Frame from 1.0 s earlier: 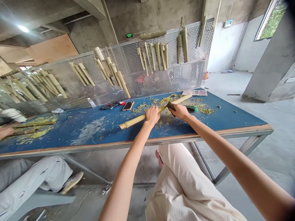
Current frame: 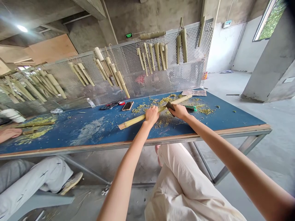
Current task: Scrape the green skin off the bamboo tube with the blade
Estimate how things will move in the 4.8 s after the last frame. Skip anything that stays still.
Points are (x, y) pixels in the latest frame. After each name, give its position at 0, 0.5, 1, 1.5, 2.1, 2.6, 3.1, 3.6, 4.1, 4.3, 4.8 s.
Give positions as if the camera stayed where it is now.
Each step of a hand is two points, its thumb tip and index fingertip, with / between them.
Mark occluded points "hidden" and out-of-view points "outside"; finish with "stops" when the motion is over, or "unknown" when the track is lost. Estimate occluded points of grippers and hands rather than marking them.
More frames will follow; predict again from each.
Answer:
long bamboo tube: (158, 110) (158, 111) (159, 111) (158, 110) (159, 111) (159, 112) (159, 111) (159, 112) (157, 110) (156, 109) (151, 96)
left hand: (159, 112)/(157, 110) (160, 112)/(157, 108) (159, 113)/(158, 111) (159, 112)/(157, 110) (159, 113)/(156, 110) (161, 112)/(156, 112) (158, 113)/(157, 109) (162, 112)/(157, 113) (156, 112)/(156, 106) (157, 110)/(154, 107) (149, 101)/(144, 102)

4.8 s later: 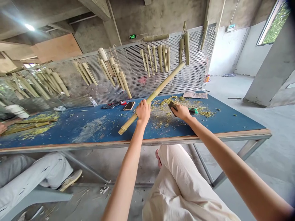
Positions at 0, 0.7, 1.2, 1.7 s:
long bamboo tube: (153, 97) (161, 102) (156, 105) (158, 104)
left hand: (150, 102)/(146, 103) (164, 104)/(154, 109) (161, 106)/(151, 108) (158, 106)/(150, 107)
right hand: (172, 108)/(174, 109) (177, 108)/(177, 107) (173, 109)/(174, 106) (179, 100)/(178, 96)

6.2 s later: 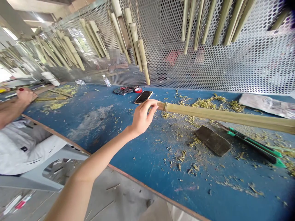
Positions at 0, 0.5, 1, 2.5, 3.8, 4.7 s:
long bamboo tube: (244, 119) (244, 128) (243, 134) (222, 122) (215, 115) (186, 104)
green and black utility knife: (254, 145) (254, 145) (254, 145) (254, 145) hidden (239, 130)
left hand: (157, 106)/(158, 107) (155, 107)/(153, 109) (167, 124)/(170, 115) (178, 118)/(180, 116) (193, 115)/(198, 109) (187, 107)/(179, 103)

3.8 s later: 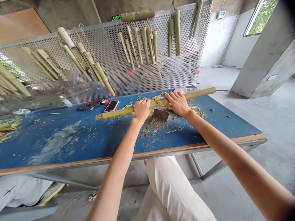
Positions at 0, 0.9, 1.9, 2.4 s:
long bamboo tube: (158, 103) (142, 102) (139, 102) (139, 102)
green and black utility knife: hidden (175, 109) (180, 89) (179, 90)
left hand: (147, 107)/(149, 103) (143, 104)/(138, 103) (140, 102)/(136, 102) (139, 103)/(135, 105)
right hand: (164, 103)/(163, 97) (168, 109)/(174, 109) (178, 90)/(181, 92) (177, 92)/(179, 95)

